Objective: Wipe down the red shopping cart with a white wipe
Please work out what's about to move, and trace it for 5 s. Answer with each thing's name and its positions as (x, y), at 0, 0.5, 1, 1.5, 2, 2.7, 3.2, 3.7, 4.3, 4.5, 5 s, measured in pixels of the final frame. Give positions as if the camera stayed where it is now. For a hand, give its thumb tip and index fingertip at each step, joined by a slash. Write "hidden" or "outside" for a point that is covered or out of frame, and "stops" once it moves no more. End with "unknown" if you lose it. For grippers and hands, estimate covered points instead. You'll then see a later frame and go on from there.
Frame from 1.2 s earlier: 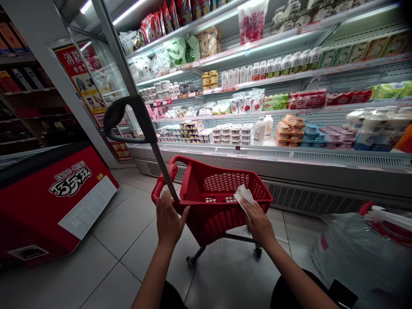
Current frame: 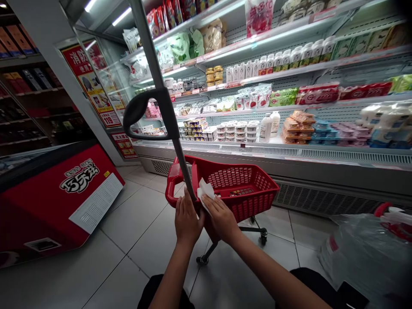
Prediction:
red shopping cart: (222, 194) (223, 195) (223, 197) (223, 195) (222, 195) (223, 193) (225, 193) (223, 193) (226, 193) (224, 192) (215, 186)
white wipe: (205, 190) (235, 190) (241, 189) (255, 188) (238, 191) (225, 193) (218, 198) (262, 203) (231, 202) (254, 207) (246, 218)
left hand: (200, 207)/(187, 190) (202, 207)/(186, 190) (199, 208)/(186, 192) (200, 206)/(186, 191) (202, 208)/(195, 192) (215, 204)/(215, 190) (214, 208)/(214, 192) (207, 207)/(213, 191) (211, 208)/(213, 192) (205, 203)/(209, 187) (232, 205)/(220, 192)
right hand: (212, 212)/(200, 196) (239, 207)/(230, 192) (250, 207)/(239, 193) (262, 210)/(252, 192) (246, 205)/(234, 194) (225, 208)/(221, 194) (215, 200)/(214, 200) (261, 205)/(260, 205) (229, 202)/(230, 203) (254, 208)/(254, 209) (246, 216)/(246, 218)

